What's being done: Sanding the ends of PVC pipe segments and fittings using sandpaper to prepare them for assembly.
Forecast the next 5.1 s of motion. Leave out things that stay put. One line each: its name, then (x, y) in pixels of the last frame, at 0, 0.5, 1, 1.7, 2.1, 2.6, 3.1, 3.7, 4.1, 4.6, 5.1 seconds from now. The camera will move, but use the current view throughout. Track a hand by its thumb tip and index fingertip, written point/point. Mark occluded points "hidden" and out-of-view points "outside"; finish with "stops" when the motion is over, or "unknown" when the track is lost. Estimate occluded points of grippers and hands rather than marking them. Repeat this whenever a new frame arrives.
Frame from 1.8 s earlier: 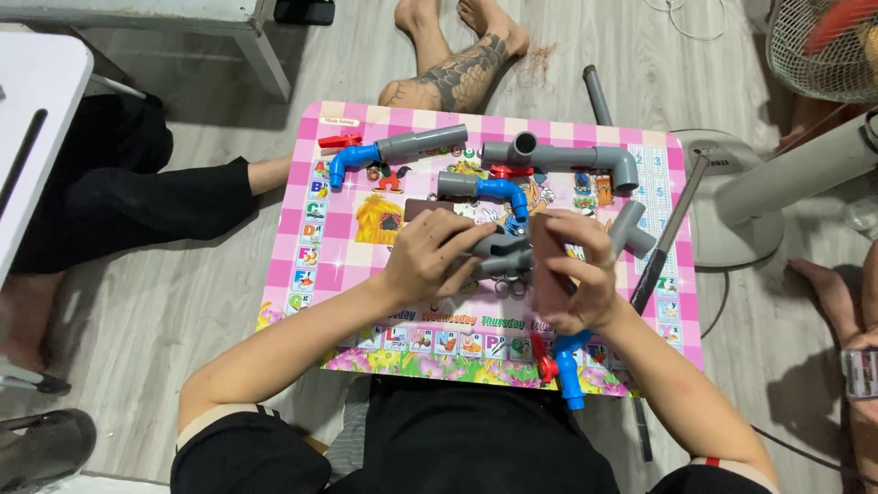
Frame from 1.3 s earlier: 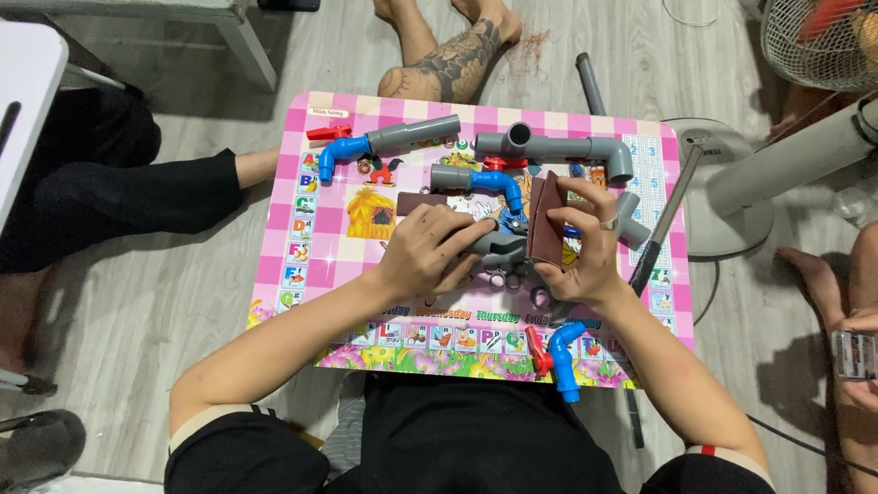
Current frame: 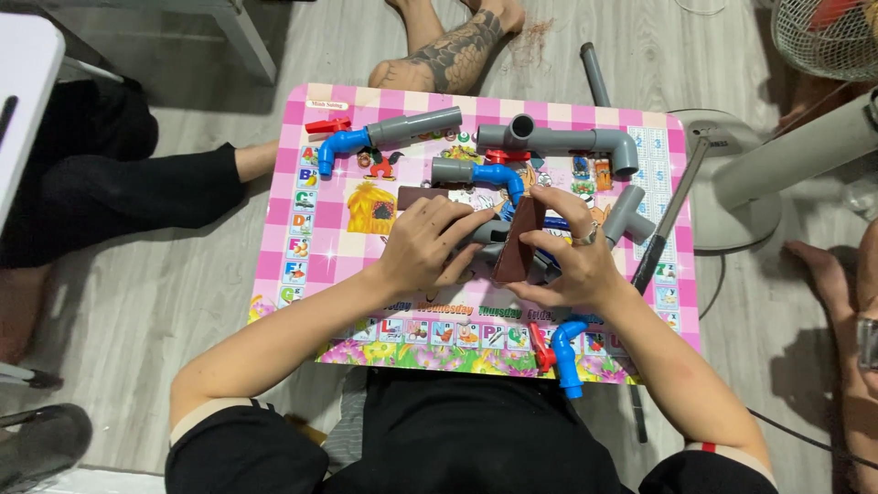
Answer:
short gray PVC pipe with notched end: (473, 235) (476, 216) (472, 216) (480, 250) (477, 227) (484, 240) (479, 246) (473, 228) stops
folded brown sandpaper sheet: (517, 239) (528, 217) (526, 244) (532, 234) (523, 252) (524, 250) (532, 233) (555, 205) (536, 230) (532, 235) (529, 237)
left hand: (480, 243)/(495, 207) (475, 227)/(479, 190) (477, 229)/(478, 190) (489, 261)/(504, 219) (491, 243)/(503, 202) (490, 250)/(503, 211) (489, 253)/(505, 216) (478, 227)/(493, 195) (468, 219)/(488, 187) (488, 226)/(496, 190) (476, 224)/(482, 190)
right hand: (502, 278)/(518, 234) (510, 258)/(532, 209) (512, 289)/(535, 234) (516, 285)/(521, 225) (512, 290)/(514, 245) (509, 292)/(511, 250) (518, 287)/(517, 232) (539, 251)/(548, 193) (521, 275)/(532, 220) (515, 277)/(526, 228) (512, 278)/(523, 228)

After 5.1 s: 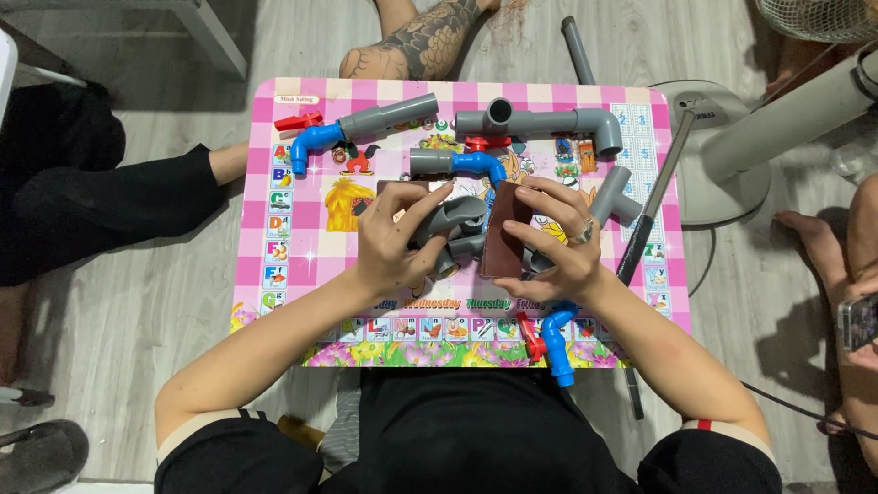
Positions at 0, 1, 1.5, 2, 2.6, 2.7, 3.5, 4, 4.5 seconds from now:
short gray PVC pipe with notched end: (444, 220) (445, 225) (442, 223) (448, 223) (457, 234) (457, 226) (447, 212) (446, 213) (455, 213)
folded brown sandpaper sheet: (505, 231) (497, 236) (501, 234) (498, 210) (507, 204) (522, 196) (515, 204) (492, 195) (507, 193)
left hand: (451, 219)/(454, 185) (457, 222)/(460, 184) (455, 230)/(461, 197) (455, 228)/(463, 201) (463, 240)/(475, 211) (462, 237)/(474, 208) (456, 216)/(457, 180) (453, 216)/(458, 183) (460, 221)/(469, 188)
right hand: (490, 274)/(498, 222) (501, 289)/(488, 223) (521, 280)/(496, 209) (523, 235)/(493, 190) (539, 219)/(503, 187) (547, 212)/(510, 178) (509, 209)/(498, 198) (515, 216)/(493, 203) (523, 196)/(531, 180)

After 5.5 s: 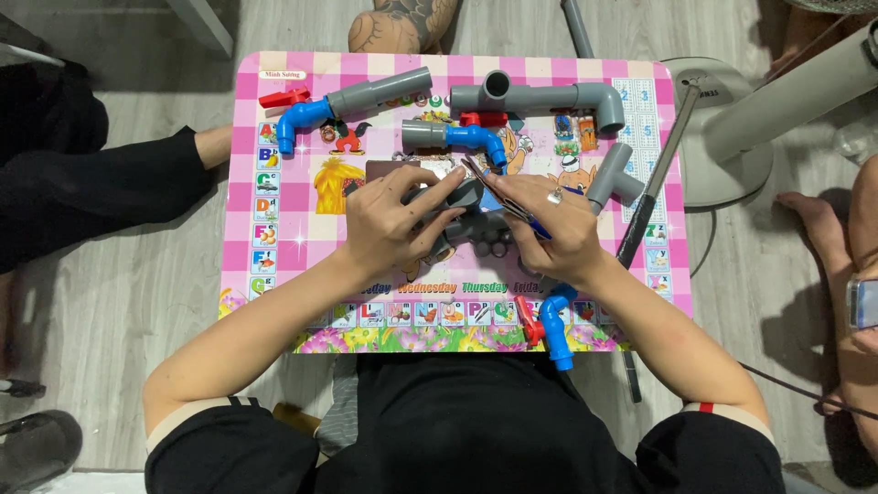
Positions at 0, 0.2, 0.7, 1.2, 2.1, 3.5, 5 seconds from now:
short gray PVC pipe with notched end: (446, 200) (444, 203) (446, 211) (451, 205) (451, 219) (448, 191) (443, 211)
folded brown sandpaper sheet: (497, 193) (497, 203) (493, 203) (516, 192) (501, 209) (495, 194) (479, 224)
left hand: (457, 205)/(466, 173) (457, 211)/(467, 177) (463, 220)/(471, 184) (463, 215)/(469, 178) (463, 227)/(474, 190) (456, 202)/(472, 160) (454, 219)/(467, 175)
right hand: (511, 211)/(492, 180) (501, 222)/(490, 187) (505, 214)/(488, 180) (524, 190)/(509, 159) (516, 216)/(491, 185) (517, 198)/(486, 176) (477, 259)/(465, 219)

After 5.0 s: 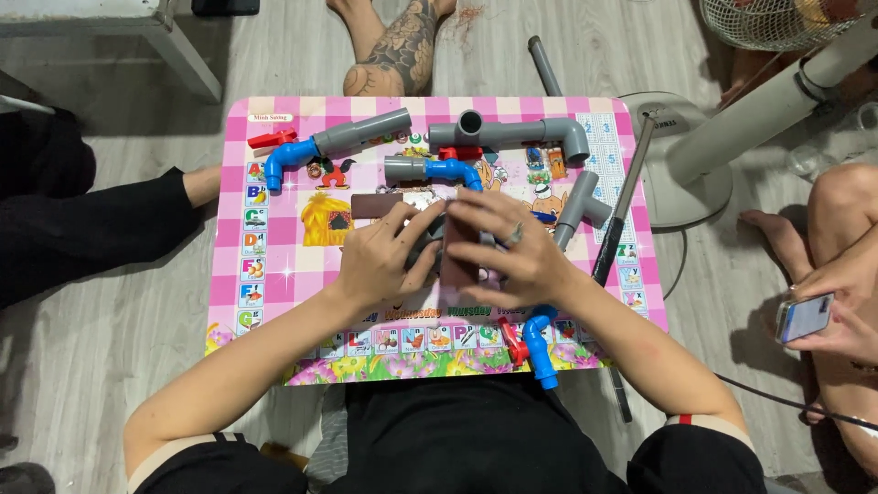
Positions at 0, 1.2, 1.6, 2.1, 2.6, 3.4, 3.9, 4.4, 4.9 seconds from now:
folded brown sandpaper sheet: (460, 247) (483, 215) (477, 231) (476, 232) (485, 211) (472, 244) (472, 237) (482, 220) (482, 222)
left hand: (436, 243)/(447, 202) (435, 245)/(443, 204) (433, 247)/(443, 205) (434, 248)/(445, 206) (431, 260)/(444, 212) stops
right hand: (459, 280)/(446, 242) (470, 255)/(473, 208) (472, 275)/(467, 220) (478, 283)/(479, 215) (481, 260)/(488, 197) (473, 291)/(473, 236) (468, 282)/(472, 230) (501, 249)/(470, 200) (501, 244)/(456, 201)

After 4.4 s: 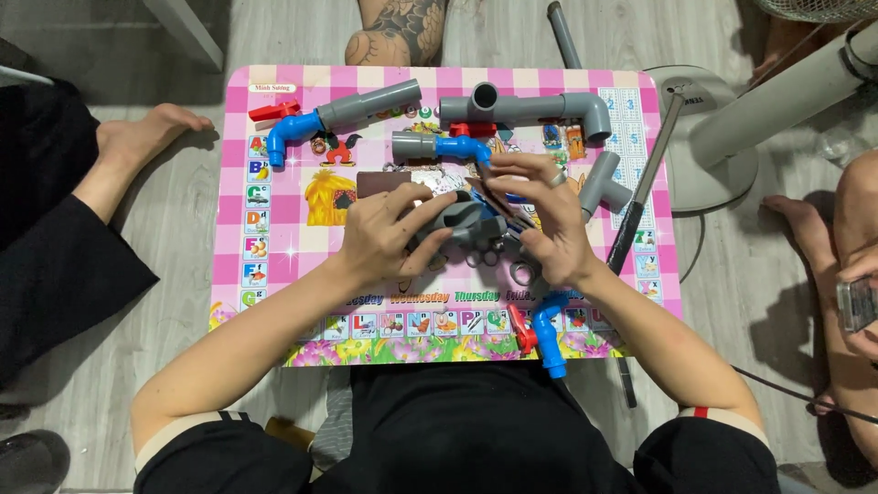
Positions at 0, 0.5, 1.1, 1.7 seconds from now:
short gray PVC pipe with notched end: (447, 222) (448, 221) (442, 205) (443, 219)
folded brown sandpaper sheet: (499, 203) (500, 206) (525, 210) (485, 217)
right hand: (520, 235)/(487, 181) (520, 229)/(472, 182) (555, 237)/(500, 173) (484, 270)/(479, 215)

